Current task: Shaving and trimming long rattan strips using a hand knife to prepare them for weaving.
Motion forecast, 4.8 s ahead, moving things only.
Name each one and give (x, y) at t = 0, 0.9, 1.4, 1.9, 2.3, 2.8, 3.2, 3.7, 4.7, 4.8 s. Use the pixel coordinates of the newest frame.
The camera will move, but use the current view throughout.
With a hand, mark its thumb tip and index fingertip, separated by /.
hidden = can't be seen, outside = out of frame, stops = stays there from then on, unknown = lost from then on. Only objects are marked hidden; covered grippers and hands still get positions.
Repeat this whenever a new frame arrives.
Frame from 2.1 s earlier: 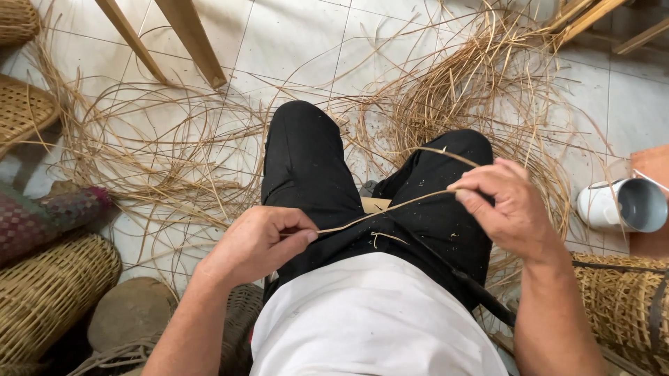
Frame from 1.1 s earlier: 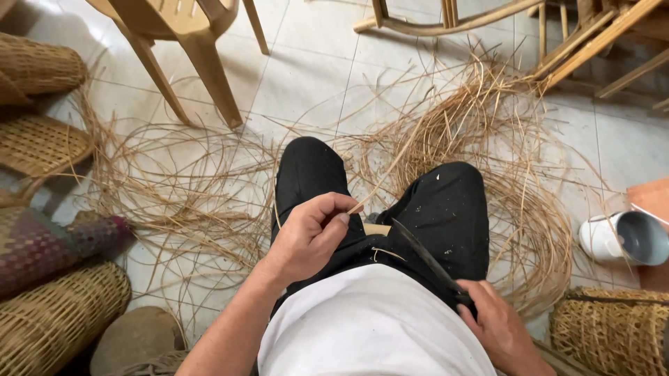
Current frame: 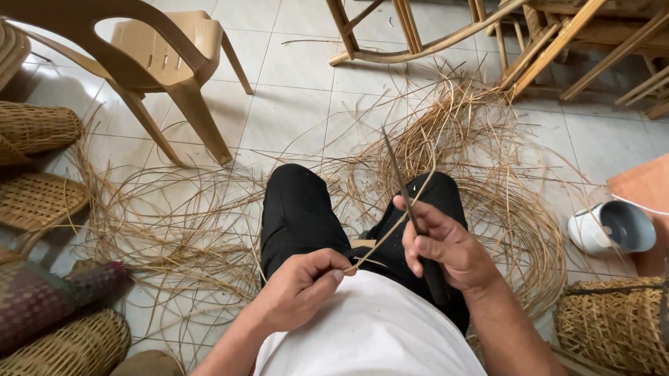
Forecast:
long knife with black handle: (414, 219) (401, 238) (426, 239) (426, 214) (392, 252) (415, 273) (406, 271) stops
long thin rattan strip: (380, 240) (378, 237) (384, 236) (379, 241) (388, 238) (361, 237) (376, 263) (376, 269) stops
left hand: (337, 275)/(351, 277) (344, 271)/(358, 276) (347, 267)/(361, 272) (327, 284)/(338, 267) (368, 256)/(385, 244) (350, 254)/(363, 238) (364, 274)/(381, 256) (367, 283)/(380, 267) (362, 287)/(375, 277) (359, 288)/(374, 279)
right hand: (414, 246)/(393, 202) (404, 262)/(381, 219) (422, 239)/(404, 198) (423, 238)/(413, 205) (399, 279)/(387, 227) (424, 288)/(417, 254) (372, 275)/(381, 247) (384, 267)/(383, 257) (413, 250)/(406, 249) (413, 245)/(405, 244)

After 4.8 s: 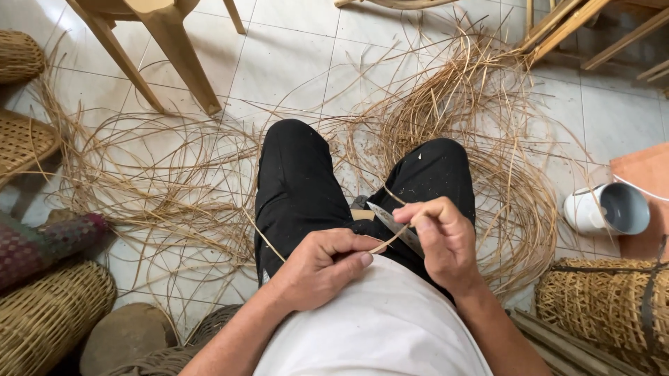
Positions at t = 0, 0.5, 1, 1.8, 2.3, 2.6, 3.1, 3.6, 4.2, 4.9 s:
long knife with black handle: (416, 247) (416, 247) (416, 247) (416, 247) (470, 272) (478, 238) (510, 183) (504, 182) (418, 205) (420, 196)
long thin rattan strip: (389, 241) (377, 200) (361, 202) (363, 199) (369, 204) (393, 232) (380, 234) (381, 229) (398, 224) (396, 215)
left hand: (365, 261)/(380, 252) (317, 228)/(319, 225) (328, 228)/(332, 234) (321, 224)/(326, 228) (318, 226)/(321, 219) (339, 245)/(344, 234) (309, 271)/(310, 260) (301, 269)/(302, 260) (370, 250)/(378, 243) (367, 241)/(371, 239)
right hand: (424, 220)/(415, 218) (447, 181)/(448, 194) (394, 189)/(385, 170) (446, 280)/(473, 242) (469, 295)/(459, 271) (441, 249)/(439, 240) (458, 206)/(452, 195) (463, 194)/(455, 188) (396, 228)/(395, 220) (422, 219)/(409, 189)

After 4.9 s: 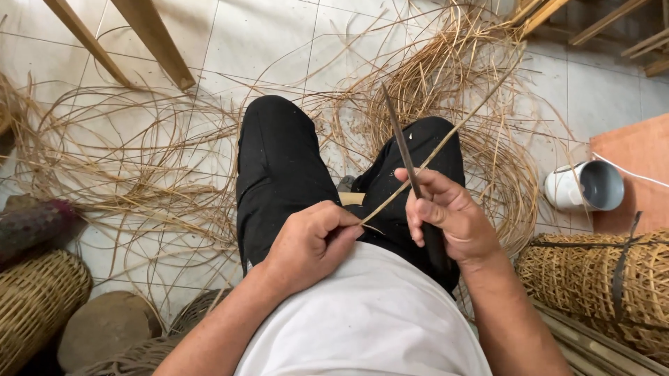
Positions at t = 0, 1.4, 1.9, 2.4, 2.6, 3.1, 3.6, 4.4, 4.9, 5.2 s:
long knife with black handle: (415, 186) (504, 165) (452, 216) (491, 167) (494, 170) (499, 173) (501, 188) (423, 206) (466, 178) (382, 220)
long thin rattan strip: (385, 204) (377, 227) (367, 224) (352, 232) (355, 214) (361, 207) (366, 210) (398, 214) (392, 221) (384, 223)
left hand: (355, 231)/(359, 228) (292, 272)/(298, 265) (287, 268)/(300, 276) (195, 274)/(201, 277) (163, 268)/(167, 266) (146, 273)/(152, 272) (148, 273)/(152, 269) (362, 235)/(364, 241) (342, 247)/(341, 258) (358, 243)/(361, 249)
right hand: (411, 207)/(398, 176) (503, 202)/(484, 159) (440, 222)/(417, 180) (495, 190)/(473, 152) (497, 190)/(480, 152) (501, 185)/(486, 154) (491, 198)/(480, 163) (418, 233)/(404, 195) (470, 212)/(445, 180) (409, 242)/(393, 211)

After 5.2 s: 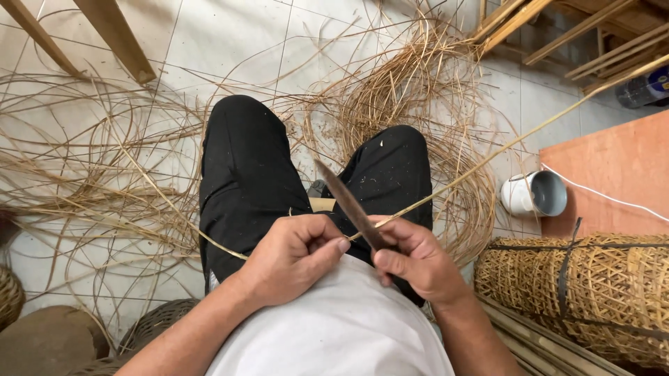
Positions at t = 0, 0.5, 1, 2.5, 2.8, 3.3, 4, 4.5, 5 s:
long knife with black handle: (368, 230) (431, 211) (412, 215) (398, 224) (400, 223) (384, 239) (356, 240) (441, 191) (429, 204)
left hand: (339, 250)/(342, 256) (346, 250)/(350, 256) (352, 238)/(352, 239) (347, 248)/(350, 255) (347, 250)/(351, 257) (347, 247)/(349, 253) (337, 245)/(338, 254) (327, 255)/(328, 262) (318, 248)/(323, 251)
right hand: (390, 250)/(375, 218) (425, 219)/(408, 182) (411, 232)/(395, 193) (399, 238)/(384, 198) (401, 237)/(386, 196) (381, 247)/(363, 207) (373, 250)/(363, 211) (430, 201)/(419, 165) (420, 211)/(402, 178)

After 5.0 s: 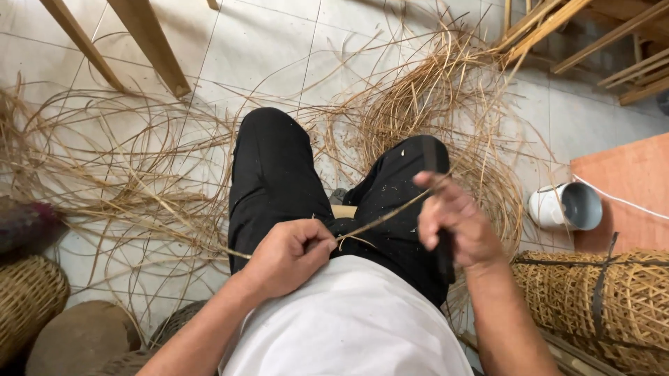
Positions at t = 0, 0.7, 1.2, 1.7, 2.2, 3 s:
long knife with black handle: (438, 207) (431, 210) (476, 189) (458, 201) (429, 216) (389, 228)
left hand: (329, 250)/(334, 253) (331, 252)/(331, 255) (309, 245)/(314, 249) (327, 252)/(330, 256) (352, 248)/(353, 251) (356, 236)/(359, 236)
right hand: (429, 214)/(411, 182) (420, 222)/(405, 188) (475, 194)/(459, 158) (456, 205)/(437, 177) (420, 217)/(405, 184) (394, 240)/(377, 221)

